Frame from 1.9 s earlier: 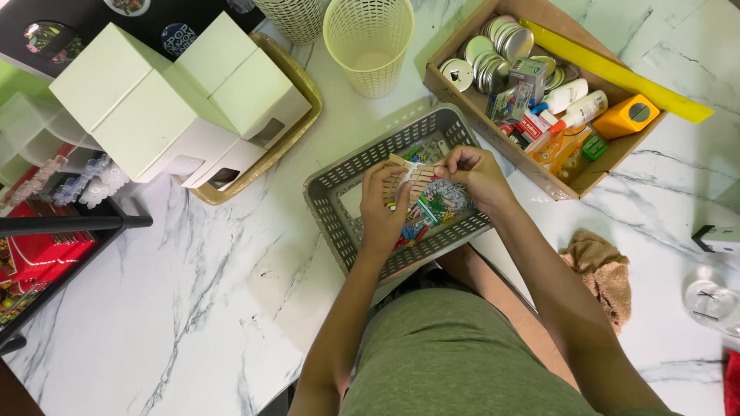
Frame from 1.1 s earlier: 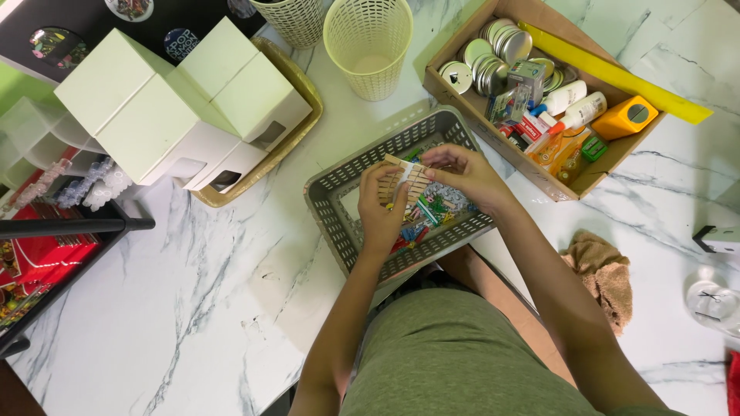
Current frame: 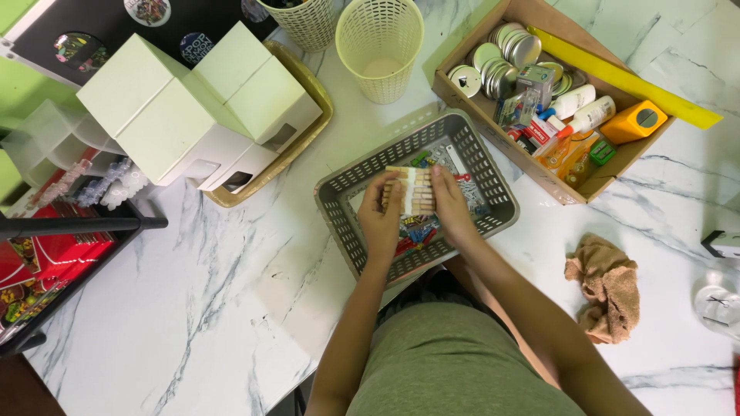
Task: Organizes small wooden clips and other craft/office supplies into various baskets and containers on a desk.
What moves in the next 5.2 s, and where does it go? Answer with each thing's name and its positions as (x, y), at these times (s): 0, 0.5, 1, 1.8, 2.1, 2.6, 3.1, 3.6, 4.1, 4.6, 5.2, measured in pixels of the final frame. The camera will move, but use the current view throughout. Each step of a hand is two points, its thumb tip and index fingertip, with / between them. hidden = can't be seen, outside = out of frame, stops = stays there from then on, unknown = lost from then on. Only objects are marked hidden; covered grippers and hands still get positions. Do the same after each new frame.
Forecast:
card of wooden clothespins: (410, 191) (395, 204) (383, 210) (330, 228) (290, 237) (297, 241) stops
white paper card: (357, 202) (357, 202) (357, 202) (357, 202) (357, 202) (357, 202) (356, 214) (374, 208) (364, 196) (348, 194) (349, 195)
left hand: (397, 186)/(395, 175) (365, 196)/(372, 187) (362, 201)/(352, 191) (293, 228)/(289, 220) (252, 242)/(249, 236) (273, 244)/(260, 235) (307, 230)/(302, 218) (366, 219)/(356, 192) (358, 203)/(352, 197) (344, 200)/(326, 184) (349, 203)/(349, 192)
right hand: (438, 169)/(421, 175) (414, 174)/(403, 188) (400, 181)/(388, 194) (340, 226)/(331, 220) (334, 218)/(323, 209) (332, 211)/(325, 205) (362, 224)/(343, 196) (372, 213)/(368, 196) (398, 253)/(383, 242) (384, 217)/(374, 211) (394, 203)/(391, 196)

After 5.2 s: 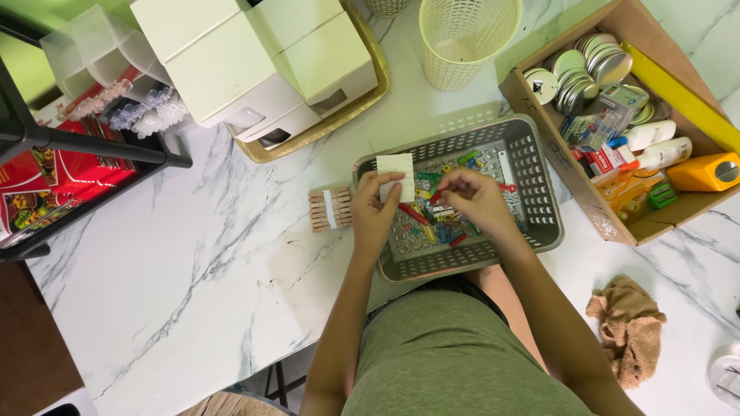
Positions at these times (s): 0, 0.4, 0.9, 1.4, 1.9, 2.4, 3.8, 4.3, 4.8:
white paper card: (395, 176) (401, 175) (407, 173) (411, 175) (411, 177) (400, 174) stops
small red clothespin: (436, 196) (434, 189) (430, 191) stops
small red clothespin: (458, 240) (458, 240) (458, 240) (458, 240) (458, 240) (458, 240) hidden (456, 194) (460, 187)
left hand: (399, 186)/(401, 175) (405, 191)/(405, 167) (414, 195)/(411, 168) (417, 194)/(414, 167) (417, 194)/(414, 168) (415, 191)/(404, 166) stops
right hand: (443, 195)/(442, 188) (448, 186)/(448, 182) (446, 188)/(447, 185) (442, 191)/(445, 187) (443, 190)/(444, 186) (442, 199)/(442, 189) (451, 238)/(442, 229) (455, 205)/(449, 190) (460, 200)/(457, 179)

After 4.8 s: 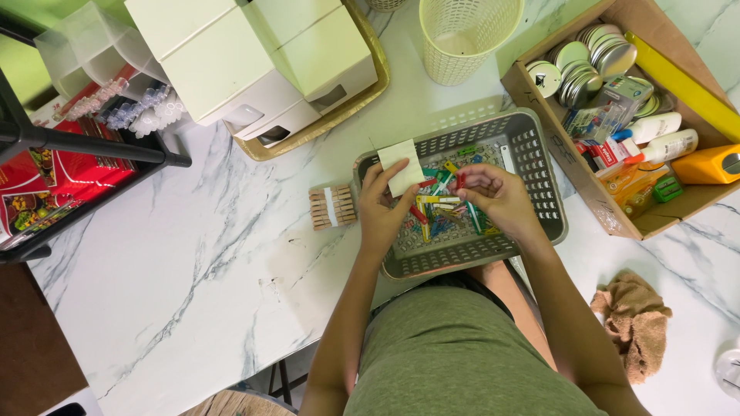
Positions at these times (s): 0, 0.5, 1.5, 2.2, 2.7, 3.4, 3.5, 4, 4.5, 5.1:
white paper card: (401, 166) (402, 165) (418, 172) (428, 173) (413, 165) (394, 160) (395, 160) (396, 159) (406, 163) (431, 177)
small red clothespin: (427, 183) (428, 183) (433, 192) (437, 194) (431, 185) (415, 179) (416, 179) (416, 179) (421, 185) (432, 200)
small red clothespin: (460, 181) (473, 169) (449, 185) (443, 190) (434, 180) (416, 174) (417, 173) (417, 173) (422, 181) (434, 196)
small wooden clothespin: hidden hidden hidden hidden hidden hidden hidden hidden (448, 176) (445, 192)
left hand: (417, 187)/(407, 161) (419, 187)/(408, 161) (426, 195)/(423, 168) (433, 199)/(432, 170) (423, 186)/(416, 161) (408, 179)/(401, 154) (408, 179)/(401, 154) (409, 179)/(401, 154) (414, 186)/(410, 161) (426, 200)/(431, 177)
right hand: (461, 194)/(457, 173) (477, 170)/(474, 156) (461, 186)/(475, 185) (454, 192)/(472, 192) (449, 181)/(453, 173) (464, 195)/(461, 191) (459, 198)/(460, 194) (458, 201)/(456, 188) (455, 183)/(455, 175) (452, 199)/(449, 192)

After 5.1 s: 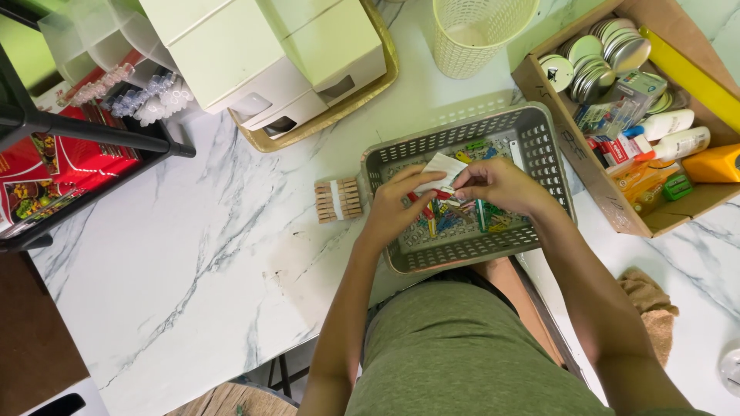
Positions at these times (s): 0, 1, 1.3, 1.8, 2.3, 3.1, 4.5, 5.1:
white paper card: (441, 173) (426, 165) (421, 163) (422, 164) (425, 165) (433, 171) (433, 151) (438, 155)
small red clothespin: (441, 196) (434, 195) (428, 191) (428, 193) (429, 193) (437, 197) (444, 178) (444, 182)
small red clothespin: (443, 193) (437, 190) (431, 187) (431, 188) (431, 189) (439, 194) (447, 174) (447, 178)
small wooden clothespin: (452, 190) hidden hidden (459, 200) (452, 184) (442, 188) (447, 165) (450, 172)
left hand: (434, 196)/(440, 173) (428, 187)/(429, 166) (423, 183)/(424, 165) (423, 183)/(425, 165) (426, 185)/(426, 166) (433, 189)/(433, 171) (437, 167)/(435, 151) (441, 171)/(442, 154)
right hand: (460, 196)/(456, 190) (456, 187)/(455, 181) (455, 209)/(456, 196) (454, 203)/(459, 195) (462, 193)/(461, 185) (455, 187)/(453, 180) (482, 209)/(487, 199) (490, 199)/(488, 187)

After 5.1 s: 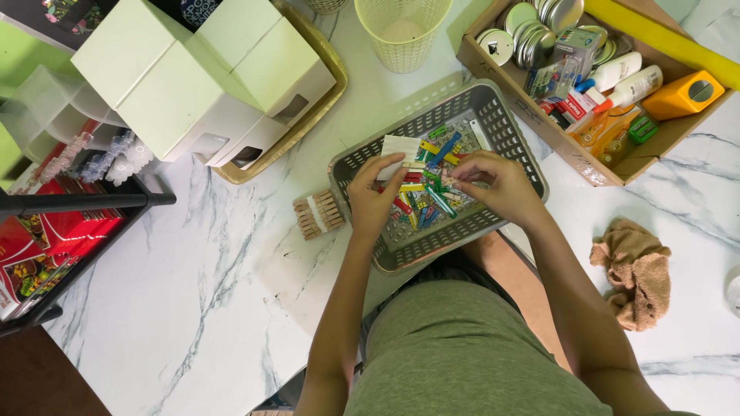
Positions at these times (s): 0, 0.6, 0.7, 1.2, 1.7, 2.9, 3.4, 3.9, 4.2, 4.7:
white paper card: (398, 156) (409, 160) (413, 162) (423, 164) (402, 154) (414, 159) (416, 161) stops
small red clothespin: (410, 180) (417, 186) (418, 187) (425, 194) (413, 182) hidden hidden hidden hidden hidden
small red clothespin: (412, 176) (419, 181) (420, 182) (427, 191) (414, 177) hidden hidden hidden hidden hidden
small wooden clothespin: (414, 170) (421, 175) (424, 177) (430, 185) (415, 170) hidden hidden hidden hidden hidden
small wooden clothespin: (449, 177) (440, 169) (438, 170) (433, 177) (417, 163) hidden hidden hidden hidden hidden
left hand: (405, 171)/(401, 155) (412, 177)/(409, 162) (414, 179)/(412, 164) (422, 186)/(423, 167) (408, 172)/(401, 154) (409, 178)/(416, 168) (417, 181)/(416, 172) (418, 185)/(417, 175) (422, 190)/(419, 177) (424, 191)/(420, 180)
right hand: (459, 187)/(453, 176) (452, 177)/(447, 163) (450, 179)/(450, 165) (447, 180)/(458, 166) (458, 189)/(457, 184) (431, 183)/(430, 179) (429, 189)/(429, 177) stops

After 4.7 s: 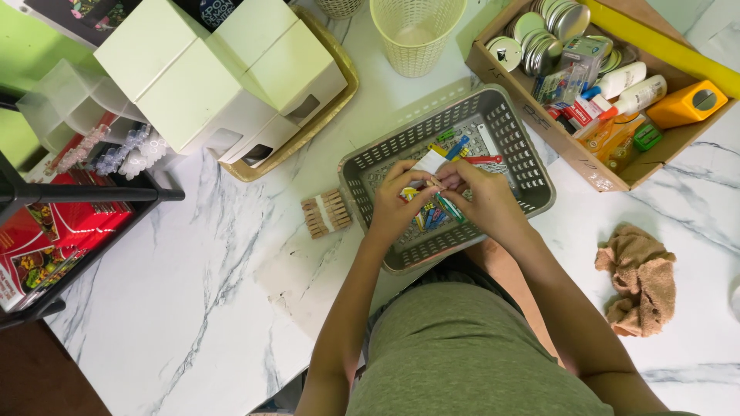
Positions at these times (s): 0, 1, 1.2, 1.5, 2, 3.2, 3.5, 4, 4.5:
small wooden clothespin: (436, 183) (431, 181) (432, 181) (432, 181) (439, 181) (435, 190) (435, 188) (449, 175) (444, 179)
left hand: (435, 190)/(431, 180) (433, 189)/(430, 173) (431, 188)/(429, 170) (433, 187)/(428, 175) (435, 192)/(429, 172) (431, 198)/(426, 185) (430, 192)/(426, 181) (423, 183)/(418, 163) (428, 185)/(425, 167)
right hand: (442, 193)/(443, 175) (430, 192)/(441, 175) (432, 185)/(439, 174) (443, 183)/(448, 180) (454, 183)/(453, 186) (449, 191)/(439, 192) (449, 188)/(439, 193) (464, 181)/(461, 184) (455, 183)/(455, 185)

